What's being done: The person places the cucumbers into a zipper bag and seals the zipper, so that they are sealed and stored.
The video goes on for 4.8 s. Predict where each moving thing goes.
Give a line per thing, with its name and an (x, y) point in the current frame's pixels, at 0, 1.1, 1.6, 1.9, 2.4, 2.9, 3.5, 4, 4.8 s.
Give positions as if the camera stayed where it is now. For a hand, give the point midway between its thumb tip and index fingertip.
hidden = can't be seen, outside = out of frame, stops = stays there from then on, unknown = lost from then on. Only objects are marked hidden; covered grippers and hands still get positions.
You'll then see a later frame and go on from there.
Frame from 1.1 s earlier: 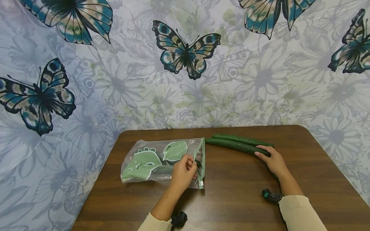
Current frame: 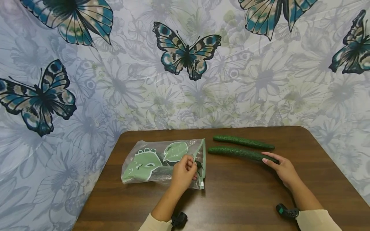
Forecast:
long green cucumber: (243, 153) (231, 156) (223, 156) (219, 156) (211, 156) (203, 156) (197, 155) (196, 156) (192, 155)
right hand: (258, 156) (244, 157) (236, 157) (232, 156) (225, 157) (216, 155) (209, 154) (210, 157) (207, 154)

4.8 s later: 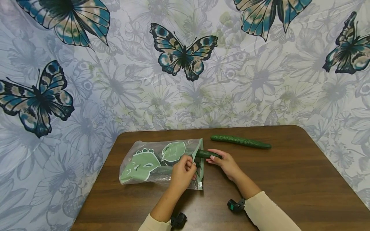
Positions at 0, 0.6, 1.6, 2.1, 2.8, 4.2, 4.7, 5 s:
long green cucumber: (190, 154) (180, 153) (168, 154) (167, 154) (166, 155) hidden hidden hidden
right hand: (205, 153) (198, 151) (194, 149) (191, 155) (196, 148) (230, 138) (245, 137) (253, 137)

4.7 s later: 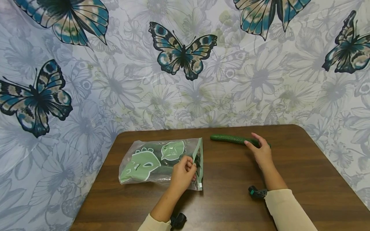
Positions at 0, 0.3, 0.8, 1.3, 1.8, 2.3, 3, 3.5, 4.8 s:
long green cucumber: (241, 141) (241, 141) (241, 141) (239, 144) (241, 146) (241, 152) (231, 162) (219, 164) (198, 164)
right hand: (244, 137) (252, 136) (253, 141) (248, 146) (250, 149) (251, 155) (242, 164) (231, 165) (212, 165)

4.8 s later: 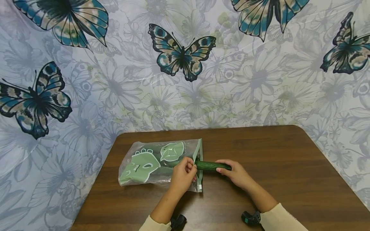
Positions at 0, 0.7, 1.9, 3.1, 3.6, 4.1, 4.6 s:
long green cucumber: (198, 165) (196, 163) (185, 164) (169, 165) (166, 165) hidden hidden
right hand: (211, 166) (213, 162) (206, 164) (194, 164) (191, 166) (196, 162) (205, 157)

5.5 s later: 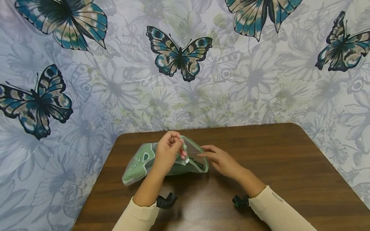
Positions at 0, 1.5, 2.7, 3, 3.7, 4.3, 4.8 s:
clear zipper bag with green cartoon print: (164, 160) (201, 142) (212, 137) (206, 134) (208, 136) (210, 138) (213, 138)
left hand: (177, 139) (165, 119) (165, 132) (163, 114) (171, 110) (178, 106) (185, 106)
right hand: (199, 157) (213, 108) (228, 94) (238, 94) (240, 97) (211, 99) (191, 103)

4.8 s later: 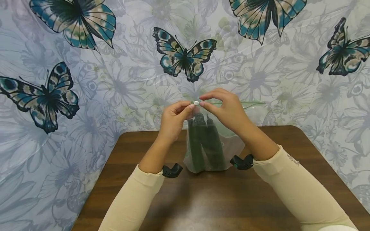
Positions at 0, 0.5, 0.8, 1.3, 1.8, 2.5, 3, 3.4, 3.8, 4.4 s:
left hand: (190, 105) (191, 106) (191, 107) (188, 107) (185, 106) (184, 105) (183, 106) (182, 106) (181, 106) (178, 105)
right hand: (195, 102) (195, 104) (196, 105) (197, 106) (199, 106) (200, 107) (204, 108) (209, 109) (215, 109) (219, 108)

